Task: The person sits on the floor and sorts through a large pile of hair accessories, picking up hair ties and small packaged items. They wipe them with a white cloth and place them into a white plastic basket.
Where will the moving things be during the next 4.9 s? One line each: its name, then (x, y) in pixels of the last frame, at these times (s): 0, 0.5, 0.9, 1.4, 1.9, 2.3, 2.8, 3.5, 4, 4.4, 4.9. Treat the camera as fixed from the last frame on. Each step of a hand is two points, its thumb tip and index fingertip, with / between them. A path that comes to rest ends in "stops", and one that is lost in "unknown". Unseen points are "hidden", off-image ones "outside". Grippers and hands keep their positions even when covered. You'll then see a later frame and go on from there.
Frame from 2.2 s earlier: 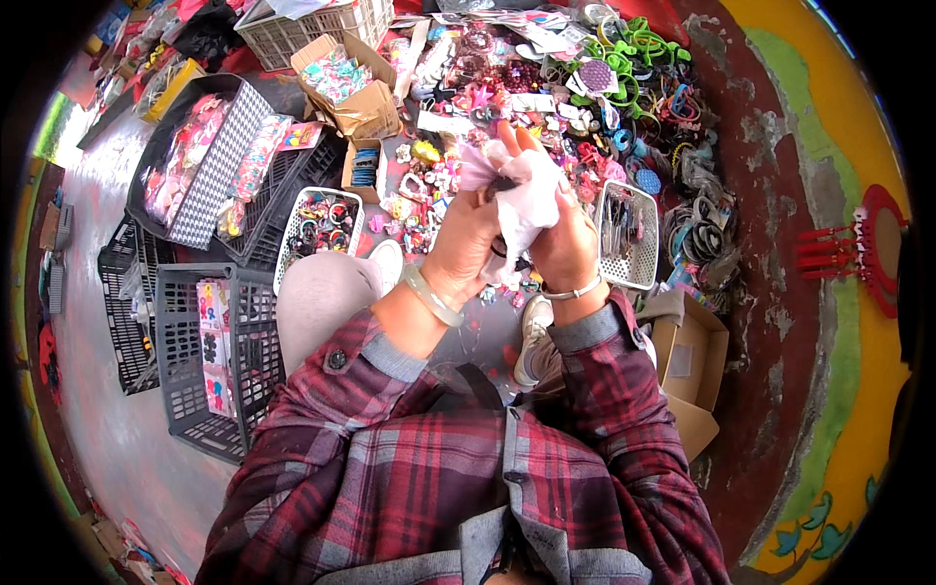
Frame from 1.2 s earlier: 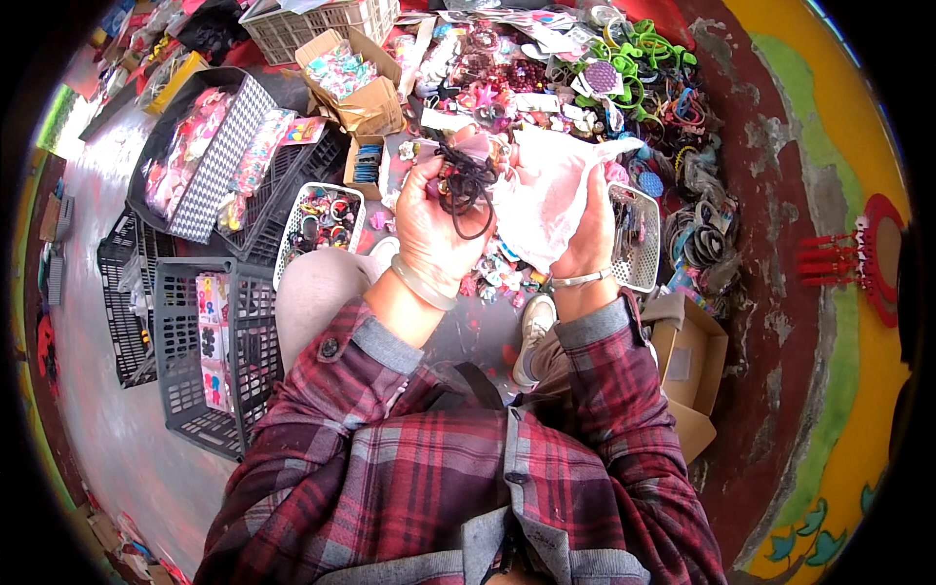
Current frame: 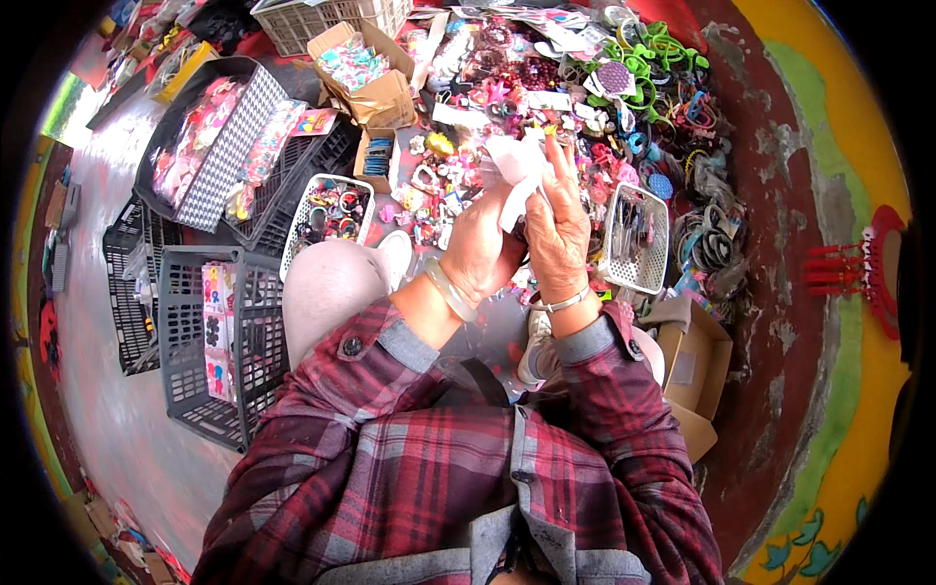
white cloth: (519, 173) (583, 185) (579, 188) (541, 175) (547, 179) (592, 170) (593, 165) (575, 187) (574, 180) (601, 162) (586, 174)
bunch of hair ties: (515, 219) (508, 187) (503, 186) (514, 218) (522, 222) (507, 185) (557, 169) (529, 182) (509, 174) (521, 195) (528, 214)
left hand: (509, 175)/(539, 170) (469, 151)/(517, 147) (495, 165)/(522, 155) (522, 195)/(536, 192) (529, 195)/(542, 197) (486, 153)/(514, 151) (518, 171)/(561, 176) (518, 169)/(514, 173) (502, 205)/(489, 152) (519, 214)/(519, 161) (524, 220)/(515, 175)
right hand: (533, 193)/(533, 156) (615, 176)/(578, 139) (614, 170)/(569, 147) (553, 181)/(536, 166) (553, 183)/(536, 168) (606, 173)/(579, 143) (588, 165)/(575, 149) (579, 173)/(547, 159) (622, 172)/(578, 139) (599, 169)/(586, 147) (595, 171)/(580, 161)

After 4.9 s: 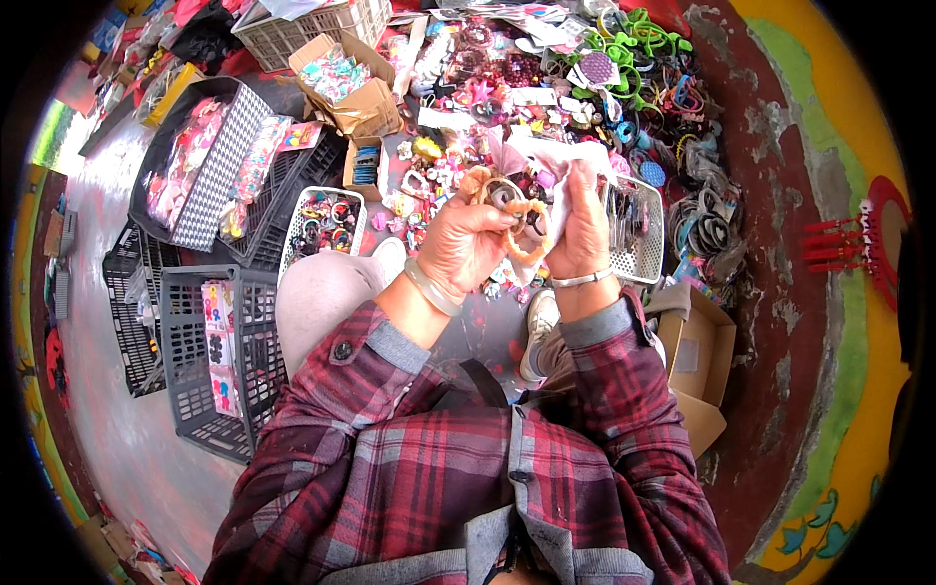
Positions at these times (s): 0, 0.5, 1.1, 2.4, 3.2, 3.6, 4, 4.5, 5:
white cloth: (567, 167) (564, 162) (566, 182) (516, 223) (540, 239) (644, 244) (724, 324) (663, 334) (666, 326)
bunch of hair ties: (515, 212) (515, 216) (520, 211) (323, 280) (323, 280) hidden hidden hidden hidden
left hand: (506, 219)/(494, 174) (506, 220)/(506, 176) (492, 221)/(498, 185) (298, 295)/(298, 294) (294, 274)/(291, 268) (289, 168)/(298, 159) (489, 193)/(506, 187) (500, 223)/(510, 219) (473, 240)/(483, 232)
right hand: (575, 163)/(560, 155) (581, 158)/(540, 148) (588, 158)/(549, 155) (541, 189)/(533, 194) (557, 237)/(549, 239) (675, 222)/(659, 218) (742, 328)/(739, 317) (663, 345)/(670, 330) (581, 272)/(586, 264)

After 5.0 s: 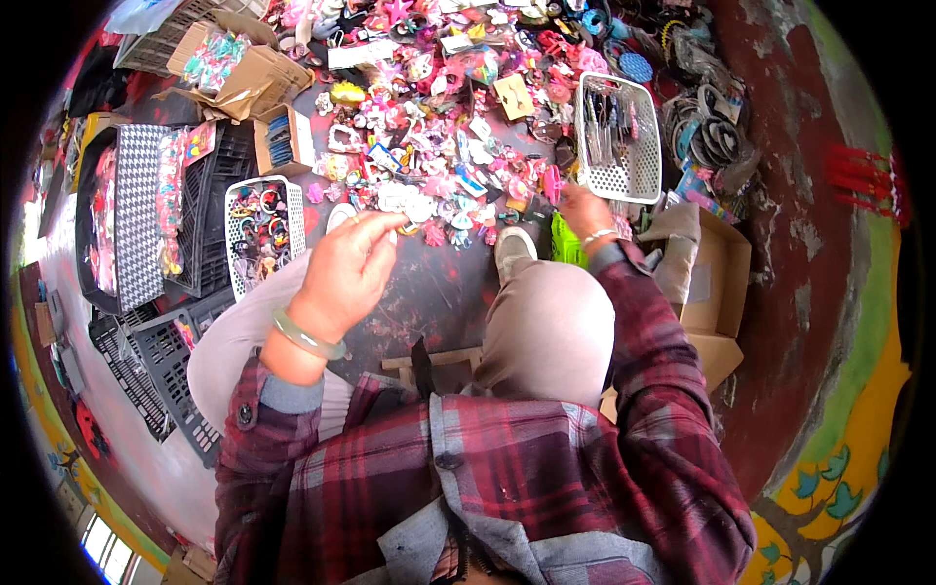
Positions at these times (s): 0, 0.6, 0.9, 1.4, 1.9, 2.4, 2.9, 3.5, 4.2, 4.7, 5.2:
pink mini hat hair clip: hidden hidden (524, 183) (423, 205) (139, 194) (155, 219) (175, 219) (190, 215) (192, 216) (200, 209) (202, 216)
left hand: (386, 239)/(399, 221) (400, 256)/(409, 237) (411, 258)/(419, 241) (389, 177)/(422, 168) (120, 223)/(139, 164) (134, 236)/(151, 198) (148, 234)/(171, 197) (160, 226)/(189, 191) (162, 226)/(195, 194) (169, 219)/(201, 186) (170, 226)/(203, 188)
right hand: (561, 202)/(565, 191) (524, 195)/(531, 181) (531, 194)/(522, 173) (463, 200)/(422, 173) (500, 150)/(485, 143) (414, 205)/(396, 184) (421, 175)/(416, 167) (425, 163)/(419, 136) (422, 184)/(426, 173) (412, 171)/(412, 160) (448, 217)/(444, 212)

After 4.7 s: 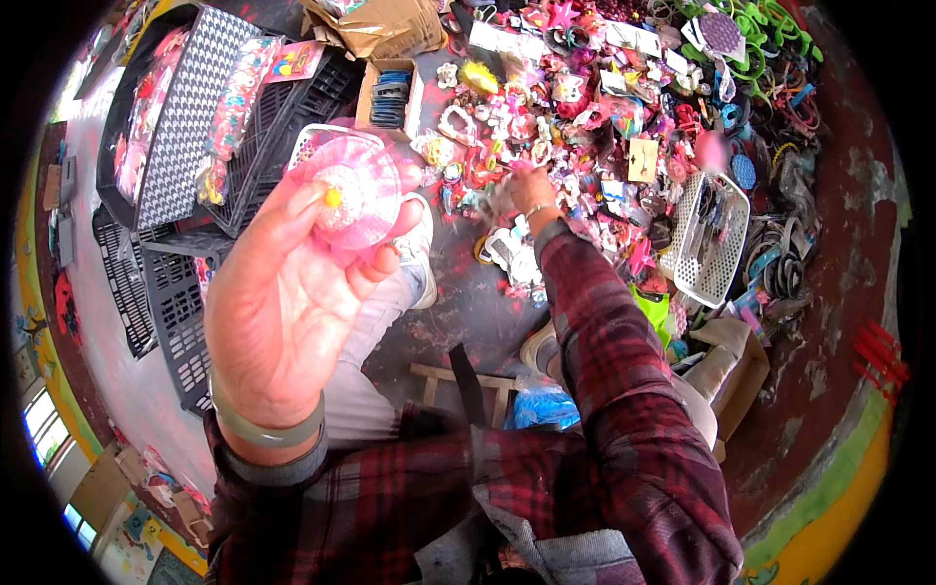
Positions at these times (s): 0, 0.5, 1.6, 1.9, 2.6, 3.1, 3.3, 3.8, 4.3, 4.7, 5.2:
pink mini hat hair clip: (348, 192) (358, 211) (412, 208) (423, 211) (395, 210) (390, 204) (384, 209) (391, 257) (498, 348) (504, 341) (420, 291)
clear packet with pink accessory: hidden hidden hidden hidden hidden (519, 184) (532, 184) (532, 149) (582, 293) (579, 287) (557, 244)
left hand: (290, 189)/(352, 149) (297, 210)/(363, 159) (366, 202)/(420, 155) (367, 206)/(426, 156) (341, 208)/(401, 160) (336, 199)/(393, 156) (326, 214)/(381, 163) (354, 153)/(403, 215) (555, 297)/(571, 284) (561, 290)/(570, 288) (520, 227)/(548, 229)
right hand: (515, 185)/(517, 173) (536, 248)/(533, 241) (566, 226)/(566, 215) (528, 239)/(521, 231) (589, 220)/(589, 211) (529, 189)/(543, 184) (543, 181)/(548, 182) (575, 139)/(564, 133) (688, 232)/(613, 239) (652, 207)/(610, 209) (646, 228)/(606, 250)

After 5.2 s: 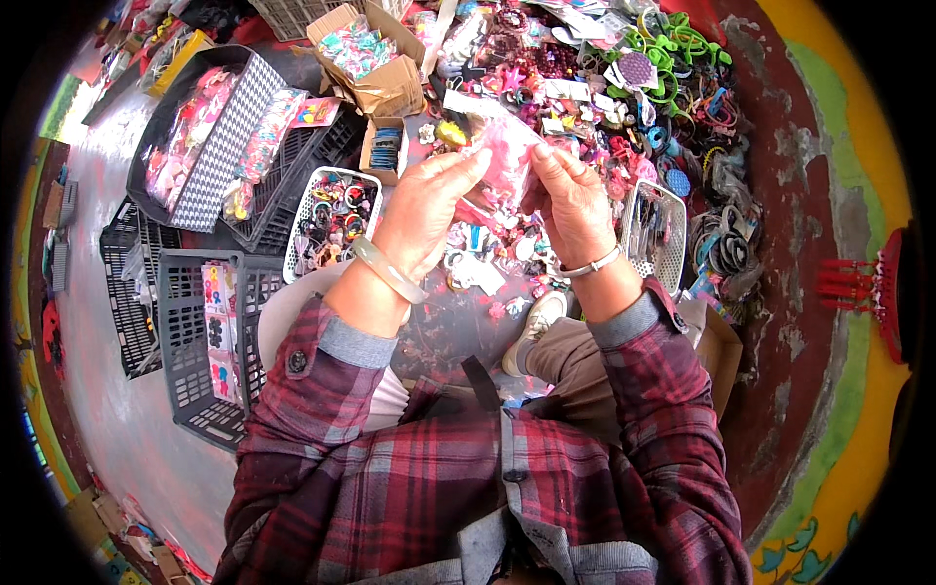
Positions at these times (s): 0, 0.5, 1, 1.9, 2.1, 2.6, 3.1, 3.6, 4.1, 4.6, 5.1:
pink mini hat hair clip: (430, 203) (384, 181) (343, 163) (315, 104) (325, 130) (334, 131) (342, 136) (367, 137) (388, 136) stops
clear packet with pink accessory: (500, 167) (499, 138) (354, 101) hidden hidden hidden hidden hidden hidden hidden hidden
small white packaged accessory: hidden hidden hidden hidden (462, 269) (462, 269) (469, 258) (486, 239) (497, 227) (488, 220) (477, 216)
left hand: (480, 153)/(495, 161) (469, 147)/(488, 150) (322, 122)/(342, 126) (297, 80)/(312, 77) (305, 87)/(335, 77) (329, 94)/(346, 96) (335, 92)/(359, 94) (356, 96)/(374, 99) (381, 94)/(400, 99) stops
right hand: (542, 150)/(529, 172) (520, 171)/(517, 186) (521, 157)/(502, 169) (512, 196)/(511, 210) (543, 205)/(539, 214) (495, 298)/(494, 292) (475, 286)/(472, 268) (514, 242)/(516, 239) (515, 241)/(513, 233) (509, 240)/(512, 236) (497, 240)/(490, 235)

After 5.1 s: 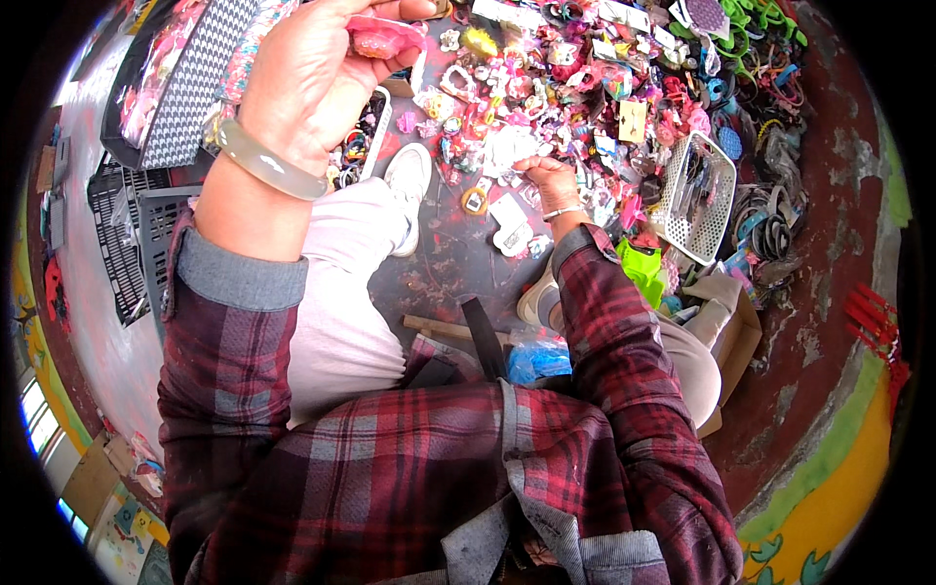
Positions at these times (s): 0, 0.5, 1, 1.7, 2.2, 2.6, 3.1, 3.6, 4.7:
pink mini hat hair clip: (386, 37) (384, 42) (389, 45) (382, 48) (389, 46) (391, 50) (378, 56) (414, 61) (467, 55)
small white packaged accessory: (509, 148) (507, 157) (473, 149) stops
small packaged pink hair tie: hidden hidden hidden hidden (580, 185) (522, 227) stops
left hand: outside outside outside outside outside outside outside outside/(439, 13) (441, 20)/(470, 23)
right hand: (526, 171)/(519, 164) (531, 174)/(522, 169) (525, 210)/(518, 197) (556, 185)/(565, 176) (582, 204)/(597, 198) (545, 208)/(549, 196) (543, 178)/(555, 166) (571, 152)/(578, 151) (567, 197)/(568, 189)

